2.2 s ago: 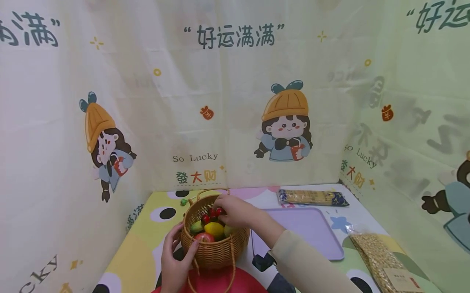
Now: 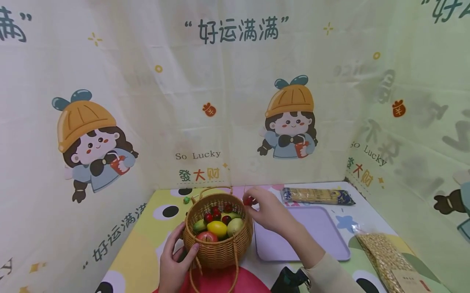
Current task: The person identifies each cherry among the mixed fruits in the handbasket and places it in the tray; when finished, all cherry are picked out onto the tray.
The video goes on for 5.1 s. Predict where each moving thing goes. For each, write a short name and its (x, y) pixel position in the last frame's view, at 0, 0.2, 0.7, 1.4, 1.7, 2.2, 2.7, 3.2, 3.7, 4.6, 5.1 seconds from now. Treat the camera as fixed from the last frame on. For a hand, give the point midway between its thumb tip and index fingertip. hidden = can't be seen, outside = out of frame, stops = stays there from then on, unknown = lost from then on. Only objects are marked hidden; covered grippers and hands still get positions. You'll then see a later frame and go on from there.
red cherry: (248, 201) (258, 204) (268, 214) (270, 216) stops
red cherry: (226, 220) (226, 220) (226, 220) (226, 220) (226, 220) (226, 220) (226, 220) hidden hidden hidden (227, 206)
right hand: (245, 209) (255, 210) (266, 219) (267, 222) (269, 223) (261, 209) (234, 211) (218, 223) (221, 228) (217, 219) (222, 212)

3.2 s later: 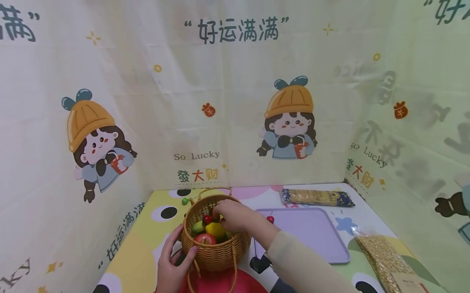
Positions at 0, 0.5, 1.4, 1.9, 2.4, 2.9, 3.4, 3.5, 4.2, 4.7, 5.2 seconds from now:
red cherry: hidden hidden hidden (226, 207) (257, 202) (280, 212) (293, 217) stops
right hand: (217, 224) (220, 230) (216, 220) (221, 213) (253, 206) (278, 216) (291, 222) (291, 223) (292, 223) (283, 213) (248, 205)

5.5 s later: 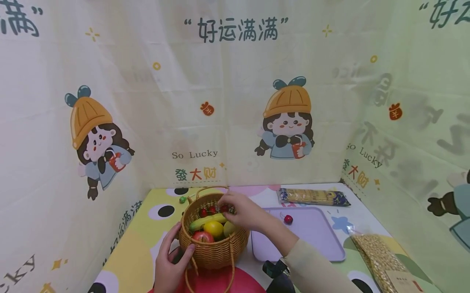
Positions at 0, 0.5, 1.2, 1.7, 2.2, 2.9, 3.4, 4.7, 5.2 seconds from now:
red cherry: hidden hidden hidden hidden hidden (205, 220) hidden (231, 207) (274, 202)
right hand: (219, 215) (200, 233) (192, 245) (191, 244) (191, 245) (203, 234) (204, 226) (226, 215) (270, 206)

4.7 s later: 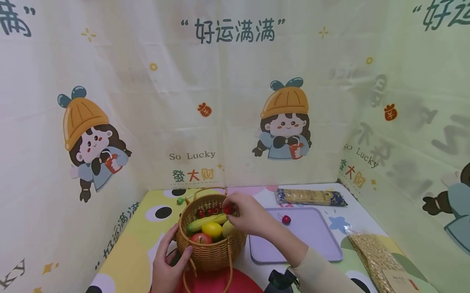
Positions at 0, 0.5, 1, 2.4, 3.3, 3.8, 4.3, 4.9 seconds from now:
red cherry: (228, 208) (272, 202) (300, 207) hidden (305, 217) stops
right hand: (224, 216) (268, 207) (297, 210) (299, 208) (230, 207) (213, 215) (212, 217) (213, 219)

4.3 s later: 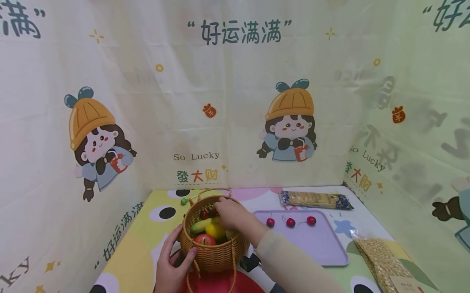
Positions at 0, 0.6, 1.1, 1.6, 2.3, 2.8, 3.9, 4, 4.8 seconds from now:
red cherry: hidden hidden hidden (217, 207) (262, 220) (276, 240) (271, 248) stops
right hand: (216, 218) (217, 220) (214, 218) (213, 211) (259, 227) (273, 246) (270, 250) (269, 245) (246, 217)

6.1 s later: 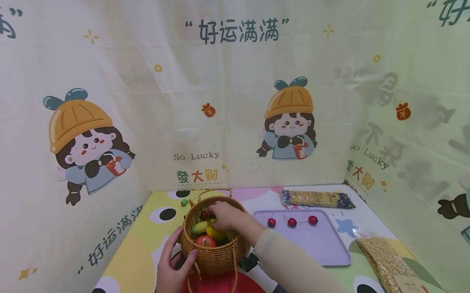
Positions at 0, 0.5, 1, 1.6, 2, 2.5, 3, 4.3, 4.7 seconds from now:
red cherry: hidden hidden hidden (214, 214) (220, 216) (240, 224) (287, 233) (299, 249) (299, 250)
right hand: (209, 223) (210, 223) (209, 223) (209, 220) (213, 222) (234, 230) (283, 239) (294, 257) (292, 248)

